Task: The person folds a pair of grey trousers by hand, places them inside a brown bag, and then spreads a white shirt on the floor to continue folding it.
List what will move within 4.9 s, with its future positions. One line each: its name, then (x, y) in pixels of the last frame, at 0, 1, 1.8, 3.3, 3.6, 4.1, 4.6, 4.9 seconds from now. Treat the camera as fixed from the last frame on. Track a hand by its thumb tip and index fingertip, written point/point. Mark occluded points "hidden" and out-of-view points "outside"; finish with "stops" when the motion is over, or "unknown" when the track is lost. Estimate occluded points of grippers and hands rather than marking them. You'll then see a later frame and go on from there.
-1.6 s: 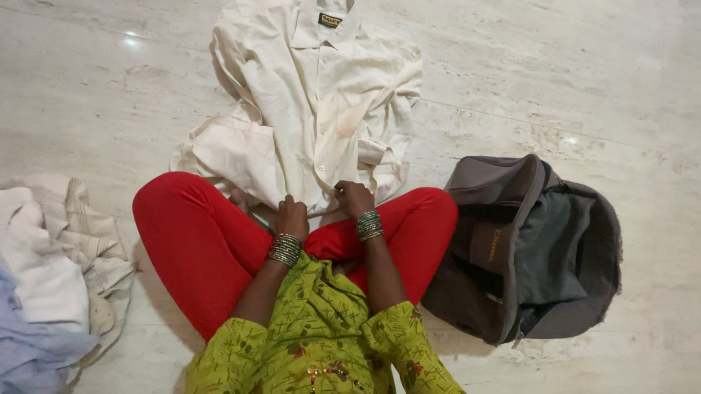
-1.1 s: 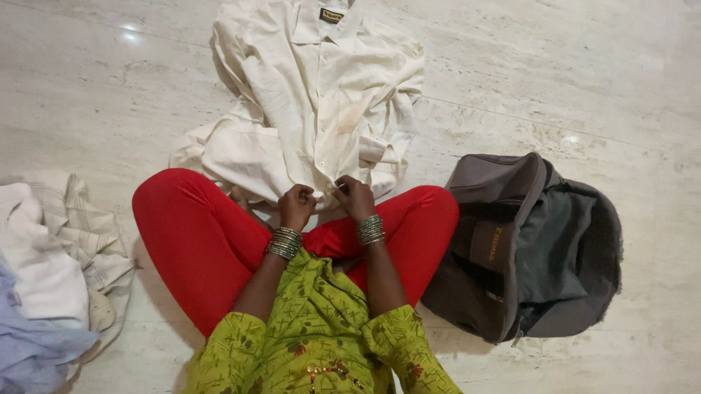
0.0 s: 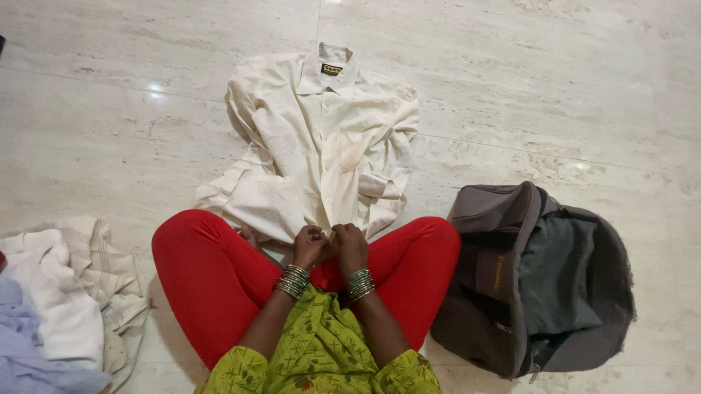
white button-up shirt: (318, 148) (322, 152) (320, 151) (322, 161) stops
left hand: (327, 237)/(321, 228) (329, 230)/(322, 219) (327, 226)/(318, 218) (330, 254)/(321, 246) (308, 228)/(309, 208) (305, 237)/(304, 234) (333, 242)/(325, 228) (327, 239)/(325, 239)
right hand: (335, 235)/(335, 230) (335, 227)/(341, 220) (327, 227)/(341, 217) (369, 208)/(371, 207) (364, 211)/(366, 206) (357, 209)/(365, 205) (364, 209)/(364, 204) (359, 217)/(359, 196)

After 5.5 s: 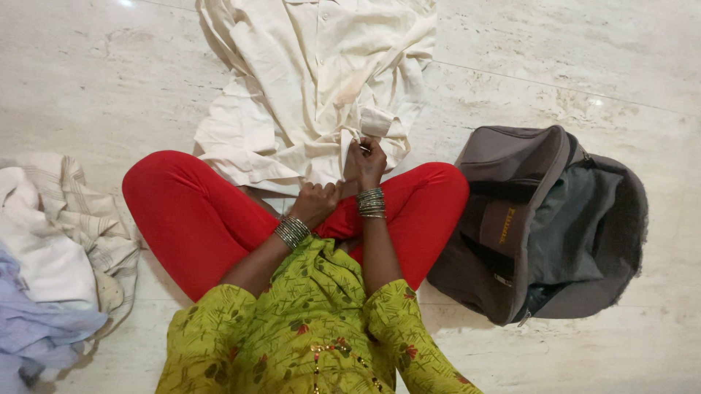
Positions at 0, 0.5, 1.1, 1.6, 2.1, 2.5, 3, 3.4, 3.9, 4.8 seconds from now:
white button-up shirt: (315, 85) (316, 81) (320, 75) (333, 65) (346, 65) (360, 71) (362, 71) (353, 68) (306, 80) (317, 88)
left hand: (332, 195)/(336, 183) (341, 188)/(333, 189) (262, 109)/(259, 90) (258, 82)/(264, 59) (260, 83)/(261, 76) (262, 135)/(258, 137) (299, 91)/(312, 74) (280, 88)/(281, 85) (238, 96)/(235, 96) (246, 86)/(239, 84)
right hand: (354, 141)/(358, 140) (313, 153)/(347, 122) (344, 136)/(337, 129) (363, 118)/(367, 101) (332, 148)/(325, 119) (391, 130)/(388, 122) (358, 145)/(395, 86) (354, 137)/(380, 88) (333, 144)/(346, 101) (356, 132)/(365, 91)

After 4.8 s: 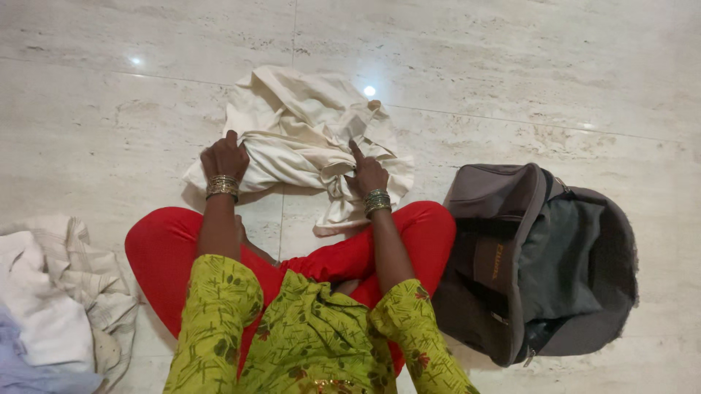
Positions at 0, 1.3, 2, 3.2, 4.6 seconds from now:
white button-up shirt: (307, 142) (289, 170) (294, 134) (291, 111) (297, 109)
left hand: (241, 146)/(234, 145) (228, 96)/(225, 94) (254, 137)/(229, 120) (279, 126)/(267, 131) (245, 164)/(216, 145)
right hand: (347, 178)/(352, 141) (360, 160)/(367, 138) (350, 169)/(367, 134) (380, 160)/(403, 153) (378, 172)/(393, 163)

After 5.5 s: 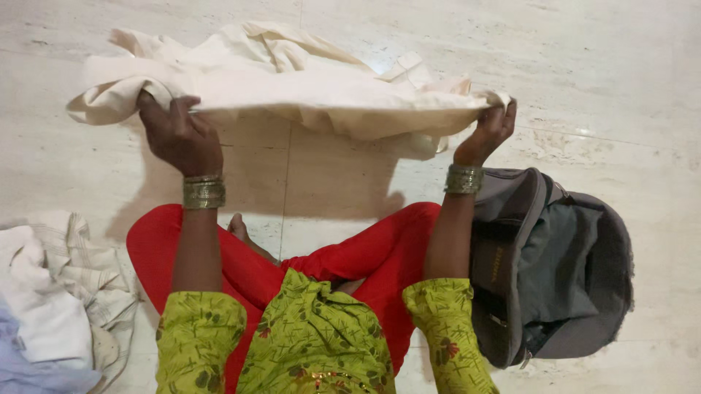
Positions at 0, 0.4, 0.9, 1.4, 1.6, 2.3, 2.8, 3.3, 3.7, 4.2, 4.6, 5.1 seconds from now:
white button-up shirt: (290, 88) (306, 124) (303, 129) (302, 127) (302, 127) (306, 128) (305, 127) (300, 128) (291, 139) (293, 137) (287, 114) (270, 88)
left hand: (183, 111)/(188, 95) (218, 191)/(208, 187) (239, 202)/(224, 189) (237, 200)/(232, 199) (239, 200)/(234, 199) (255, 202)/(252, 199) (245, 170)/(244, 160) (249, 174)/(194, 146) (238, 175)/(175, 171) (237, 109)/(197, 68) (217, 36)/(212, 31) (229, 61)/(207, 36)
right hand: (497, 106)/(490, 97) (412, 173)/(418, 192) (394, 192)/(406, 192) (394, 194)/(402, 192) (395, 194)/(401, 191) (393, 195)/(401, 191) (403, 187)/(406, 179) (381, 181)/(391, 157) (376, 197)/(378, 174) (339, 171)/(347, 161) (334, 157)/(343, 144) (351, 120)/(355, 123)

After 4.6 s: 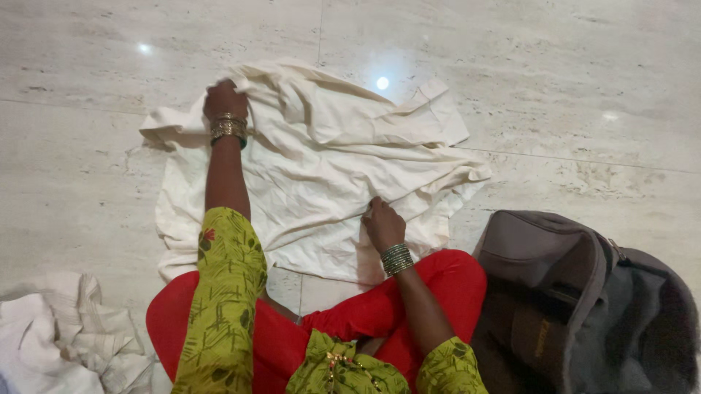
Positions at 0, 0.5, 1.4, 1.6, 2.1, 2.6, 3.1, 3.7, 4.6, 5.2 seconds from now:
white button-up shirt: (312, 173) (295, 150) (296, 155) (295, 152) (292, 143) (292, 132) (287, 132) (290, 135) (311, 172) (308, 167)
left hand: (239, 94)/(233, 88) (251, 121)/(229, 98) (248, 134)/(240, 127) (286, 111)/(301, 97) (257, 32)/(248, 39) (252, 43)/(229, 15) (257, 56)/(237, 32) (252, 61)/(230, 32) (261, 179)/(248, 163) (272, 201)/(256, 188)
right hand: (363, 218)/(373, 205) (382, 183)/(386, 183) (390, 120)/(400, 111) (390, 130)/(397, 119) (413, 123)/(419, 123) (437, 73)/(453, 70) (442, 97)/(443, 90) (426, 100)/(445, 83) (442, 189)/(452, 186) (439, 196)/(445, 202)

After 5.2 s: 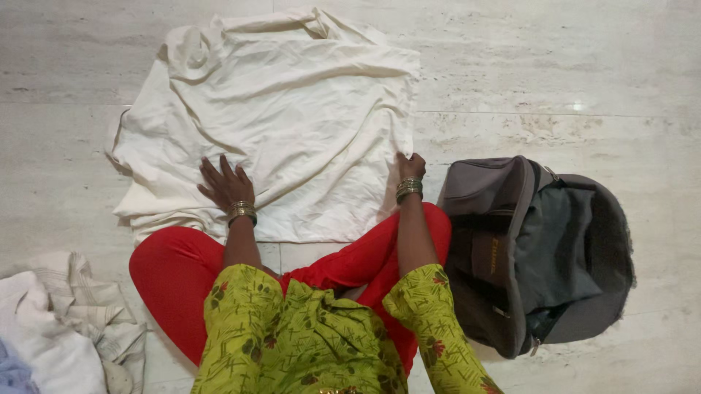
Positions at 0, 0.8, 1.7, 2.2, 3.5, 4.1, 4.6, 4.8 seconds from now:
white button-up shirt: (268, 131) (252, 136) (266, 126) (266, 120) (266, 93) (268, 112) (270, 116) (277, 117)
left hand: (238, 166)/(221, 156) (251, 167)/(234, 151) (175, 144)/(152, 141) (178, 139)/(155, 138) (231, 23)/(214, 1) (215, 116)/(212, 110) (327, 205)/(311, 182) (333, 216)/(316, 193)
right hand: (399, 150)/(407, 156) (332, 176)/(329, 163) (399, 133)/(420, 122) (411, 142)/(423, 138) (385, 31)/(397, 6) (391, 133)/(406, 142) (409, 159)/(421, 154) (423, 134)/(433, 138)

